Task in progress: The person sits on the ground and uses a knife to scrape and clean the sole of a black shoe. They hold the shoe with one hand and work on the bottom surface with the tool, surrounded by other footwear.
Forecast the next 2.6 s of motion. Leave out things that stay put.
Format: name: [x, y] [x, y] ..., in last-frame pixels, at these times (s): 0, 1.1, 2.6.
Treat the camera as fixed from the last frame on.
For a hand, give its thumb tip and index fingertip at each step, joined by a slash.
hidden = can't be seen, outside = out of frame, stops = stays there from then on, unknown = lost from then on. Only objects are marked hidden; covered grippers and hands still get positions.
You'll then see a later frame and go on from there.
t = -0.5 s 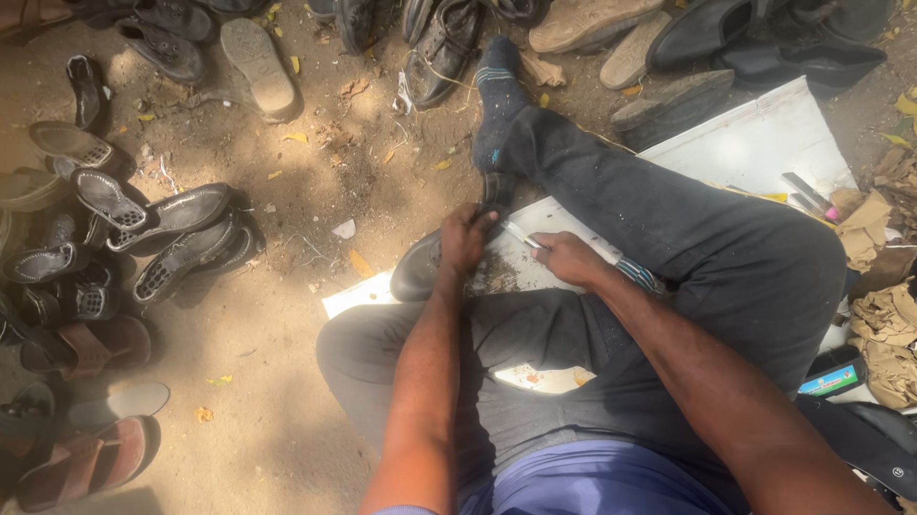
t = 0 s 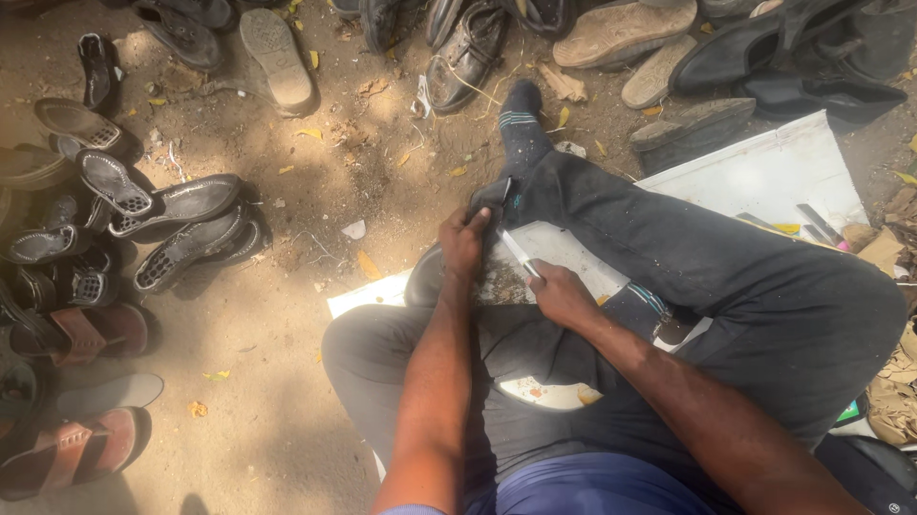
knife: [524, 259] [517, 263] [510, 296]
left hand: [488, 213]/[486, 223] [478, 194]/[481, 195] [481, 240]/[462, 223]
right hand: [528, 274]/[528, 270] [521, 278]/[524, 267] [509, 308]/[510, 297]

